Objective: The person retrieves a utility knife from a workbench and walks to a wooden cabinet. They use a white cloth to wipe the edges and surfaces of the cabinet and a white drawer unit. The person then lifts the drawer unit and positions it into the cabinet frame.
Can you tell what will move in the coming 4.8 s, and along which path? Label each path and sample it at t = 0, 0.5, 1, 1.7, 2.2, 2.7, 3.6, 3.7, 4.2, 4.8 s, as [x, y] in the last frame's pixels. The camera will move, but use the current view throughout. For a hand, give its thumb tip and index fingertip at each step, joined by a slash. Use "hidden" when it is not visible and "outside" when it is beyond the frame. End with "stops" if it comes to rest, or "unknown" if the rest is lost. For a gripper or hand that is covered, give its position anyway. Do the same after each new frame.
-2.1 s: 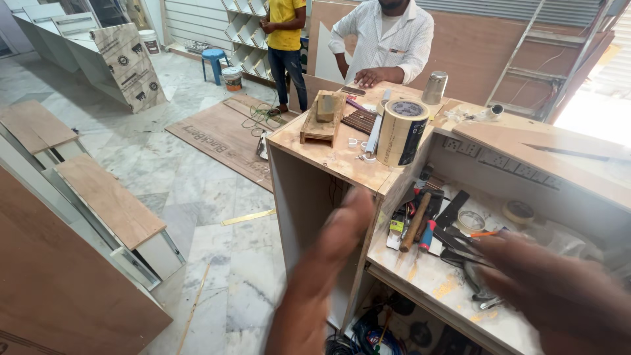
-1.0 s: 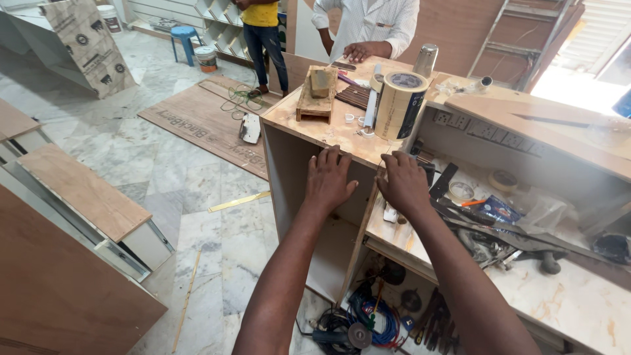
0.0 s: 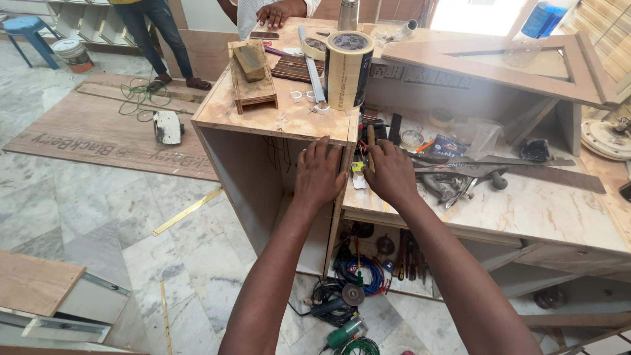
chisel with red and blue handle: [388, 157] [388, 157] [388, 157] [388, 157] [388, 157] [387, 157] [464, 154] [463, 154] [459, 153] [463, 169]
hammer with wooden handle: [371, 137] [371, 137] [371, 137] [371, 137] [371, 137] [379, 143] [396, 150] [396, 152] [398, 155] [402, 159]
left hand: [344, 175]/[336, 145] [350, 175]/[345, 148] [376, 226]/[376, 209] [397, 223]/[391, 217] [384, 178]/[369, 169] [380, 169]/[369, 171] [400, 179]/[387, 178] [399, 181]/[387, 181] [391, 173]/[387, 180] [380, 150]/[368, 157]
right hand: [364, 170]/[370, 146] [366, 169]/[371, 147] [386, 219]/[386, 205] [396, 215]/[394, 209] [396, 183]/[397, 167] [387, 169]/[382, 170] [454, 174]/[444, 174] [453, 176]/[443, 176] [448, 169]/[437, 165] [460, 175]/[452, 176]

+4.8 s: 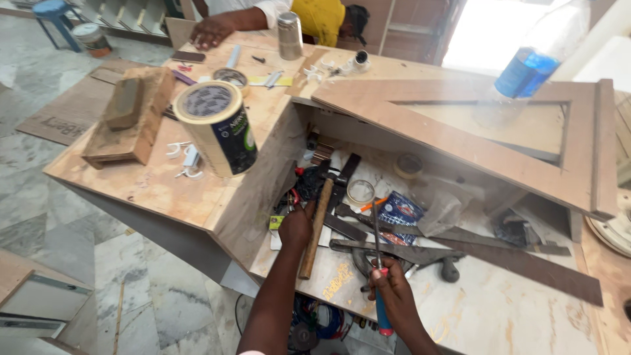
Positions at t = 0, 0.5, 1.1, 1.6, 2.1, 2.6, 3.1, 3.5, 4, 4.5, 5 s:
chisel with red and blue handle: [379, 266] [372, 270] [363, 244] [372, 254] [352, 269] outside outside outside [19, 347] outside outside
chisel with dark wooden handle: [309, 193] [310, 180] [316, 197] [309, 204] [302, 224] [302, 224] [302, 224] [302, 224] hidden hidden hidden
left hand: [311, 207]/[300, 210] [310, 210]/[296, 197] [306, 247]/[295, 231] [304, 244]/[293, 234] [317, 253]/[314, 236] [209, 351]/[220, 335] outside outside outside outside outside
right hand: [377, 272]/[372, 267] [363, 276]/[367, 271] [350, 251]/[359, 244] [360, 260]/[367, 251] [340, 277]/[347, 270] outside outside outside outside/[42, 346] [2, 271]/[13, 260] outside

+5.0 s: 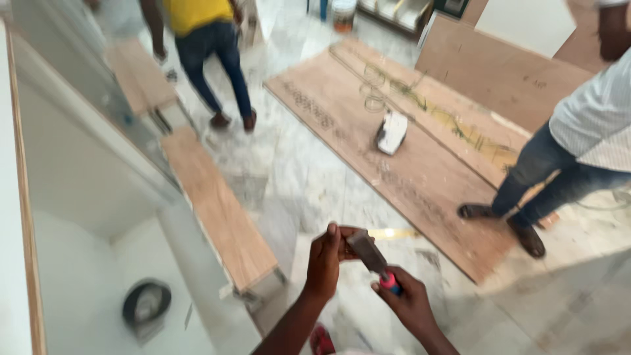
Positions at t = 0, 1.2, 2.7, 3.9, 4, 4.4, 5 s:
chisel with red and blue handle: [380, 269] [298, 65] outside [143, 40] [143, 51] [151, 78] hidden
left hand: [333, 225]/[362, 234] [268, 46]/[273, 52] outside [147, 51]/[150, 55] [148, 61]/[150, 65] [153, 85]/[155, 91] [181, 34]/[179, 37]
right hand: [374, 286]/[383, 274] [310, 97]/[315, 93] [188, 4]/[190, 5] [169, 29]/[163, 30] [181, 35]/[177, 37] [201, 46]/[200, 48] [195, 19]/[196, 21]

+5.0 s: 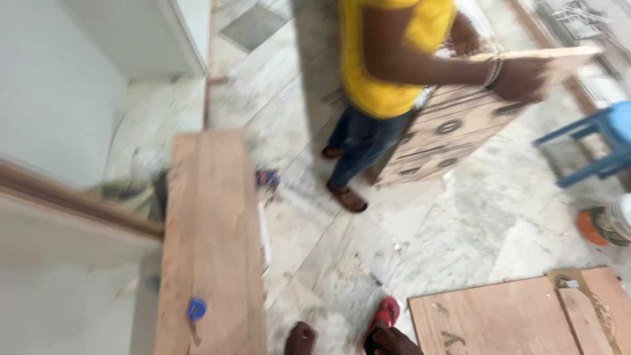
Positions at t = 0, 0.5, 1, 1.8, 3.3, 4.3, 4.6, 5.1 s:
left hand: [321, 323]/[312, 325] [501, 168]/[494, 146] [465, 79]/[459, 60] [427, 86]/[416, 92] [425, 96]/[429, 98] [480, 6]/outside [493, 39]/[479, 32] [474, 98]/[471, 94]
right hand: [371, 347]/[370, 330] [498, 267]/[495, 259] [558, 179]/[557, 177] [564, 67]/[556, 56] [520, 61]/[515, 67] [475, 76]/[467, 80] [470, 80]/[469, 82] [482, 50]/[483, 53]

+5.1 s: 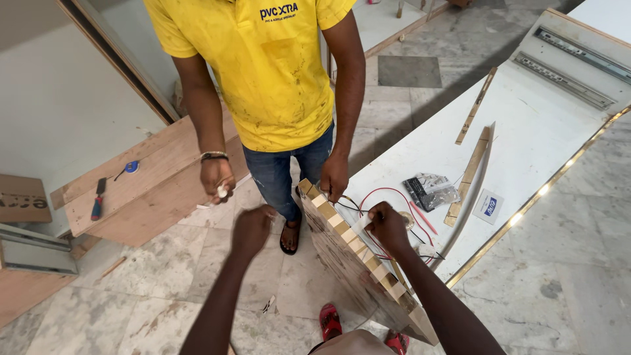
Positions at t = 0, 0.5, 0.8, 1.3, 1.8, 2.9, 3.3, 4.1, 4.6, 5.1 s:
strip of white masking tape: hidden [344, 241] [342, 247] [335, 262] [330, 324] [315, 309] [339, 291] [343, 293] [345, 294] [401, 321]
left hand: [268, 218]/[274, 214] [330, 238]/[337, 243] [338, 252]/[343, 246] [327, 277]/[333, 266] [323, 326]/[332, 317] [309, 306]/[307, 304] [334, 285]/[336, 296] [335, 289]/[334, 297] [353, 285]/[348, 296] [403, 323]/[395, 334]
right hand: [371, 213]/[371, 216] [340, 269]/[337, 260] [336, 283]/[331, 271] [335, 320]/[322, 306] [376, 352]/[373, 337] [411, 327]/[408, 325] [418, 341]/[415, 335] [414, 337]/[412, 335] [437, 334]/[430, 334] [416, 336]/[420, 337]

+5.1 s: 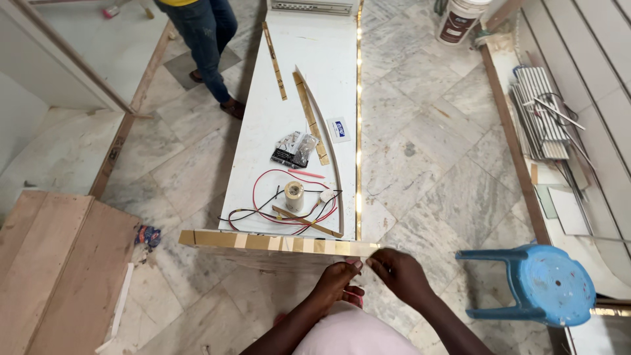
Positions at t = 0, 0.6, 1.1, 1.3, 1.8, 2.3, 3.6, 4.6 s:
left hand: [357, 263]/[359, 275] [367, 265]/[365, 265] [366, 265]/[363, 263] [366, 264]/[363, 262] [366, 264]/[362, 261] [363, 263]/[361, 263] [362, 263]/[362, 263] [360, 191]/[351, 192]
right hand: [371, 263]/[374, 261] [371, 246]/[367, 243] [369, 248]/[364, 244] [367, 247]/[365, 245] [370, 252]/[365, 245] [395, 246]/[394, 247] [390, 255]/[394, 255] [366, 223]/[364, 215]

